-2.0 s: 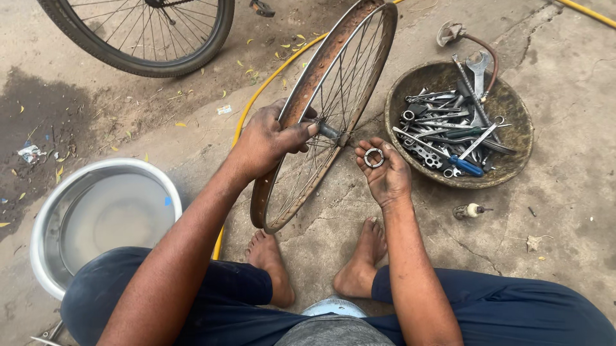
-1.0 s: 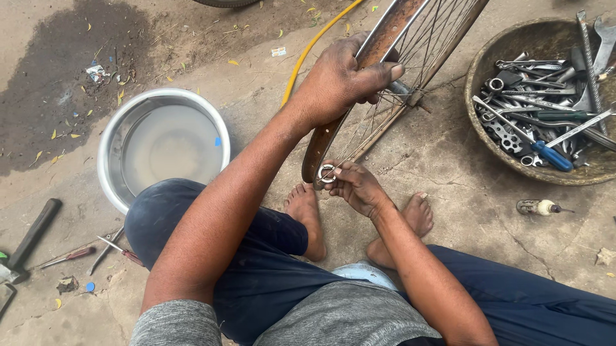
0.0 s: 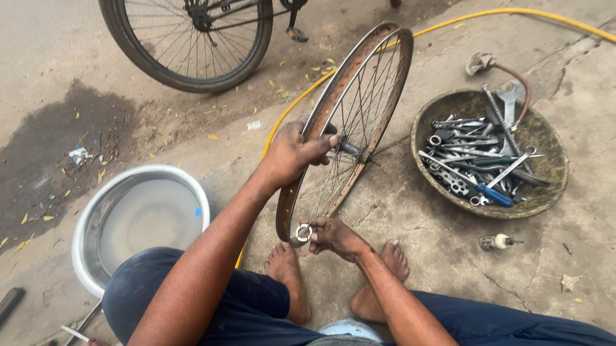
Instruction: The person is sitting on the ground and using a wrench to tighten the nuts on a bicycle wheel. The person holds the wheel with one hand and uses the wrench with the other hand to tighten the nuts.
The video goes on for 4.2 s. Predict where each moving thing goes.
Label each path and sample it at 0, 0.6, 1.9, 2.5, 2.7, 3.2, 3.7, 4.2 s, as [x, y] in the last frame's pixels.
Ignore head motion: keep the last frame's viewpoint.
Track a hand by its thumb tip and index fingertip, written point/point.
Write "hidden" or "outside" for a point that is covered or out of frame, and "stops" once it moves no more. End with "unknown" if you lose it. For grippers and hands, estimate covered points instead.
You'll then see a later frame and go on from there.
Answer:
left hand: [335, 140]/[329, 135] [341, 141]/[332, 137] [356, 144]/[341, 148] [348, 137]/[338, 139] [345, 136]/[334, 137] [335, 144]/[324, 142] [333, 146]/[321, 146] [329, 144]/[324, 144]
right hand: [309, 234]/[303, 225] [311, 229]/[307, 221] [307, 229]/[317, 243] [312, 226]/[311, 231] [311, 230]/[312, 239] [307, 229]/[306, 234] [302, 235]/[303, 241] [303, 226]/[304, 235]

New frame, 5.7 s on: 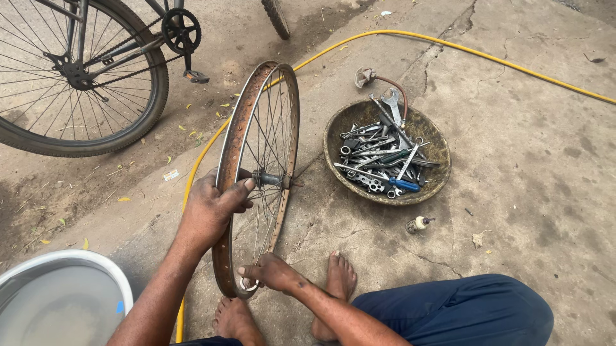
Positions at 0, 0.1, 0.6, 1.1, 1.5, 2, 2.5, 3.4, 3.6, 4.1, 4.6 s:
rusty spoked bicycle wheel: [257, 179] [257, 180] [259, 179] [264, 173] [261, 174] [270, 173] [275, 173] [266, 180] [264, 181] [280, 178] [266, 179]
ring-shaped metal spoke wrench: [248, 282] [249, 282] [252, 282] [250, 277] [251, 277] [249, 281] [247, 276] [264, 276] [263, 275] [278, 272] [265, 274]
left hand: [250, 184]/[243, 180] [250, 182]/[242, 179] [252, 183]/[245, 181] [257, 180]/[248, 180] [259, 178]/[250, 180] [272, 183]/[256, 178] [278, 186]/[261, 176] [258, 173]/[252, 181] [260, 172]/[254, 180] [273, 168]/[270, 174] [256, 172]/[254, 179]
right hand: [244, 273]/[255, 284] [246, 270]/[249, 280] [248, 273]/[255, 279] [247, 270]/[248, 275] [252, 266]/[247, 268] [248, 271]/[247, 274] [244, 269]/[242, 270] [261, 270]/[260, 271] [262, 271]/[261, 275] [276, 265]/[273, 269] [259, 265]/[267, 276]

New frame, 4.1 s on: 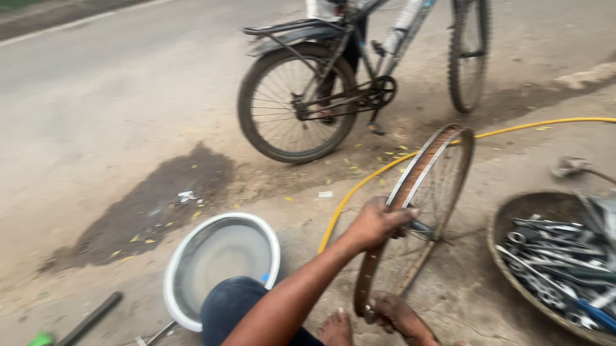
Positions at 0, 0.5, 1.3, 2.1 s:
rusty spoked bicycle wheel: [415, 222] [399, 218] [402, 219] [395, 215]
ring-shaped metal spoke wrench: [371, 310] [356, 306] [354, 302] [348, 304]
left hand: [412, 211]/[404, 214] [394, 209]/[386, 214] [395, 211]/[386, 213] [401, 210]/[388, 213]
right hand: [371, 302]/[366, 305] [353, 294]/[357, 308] [355, 294]/[352, 300] [346, 290]/[351, 307]

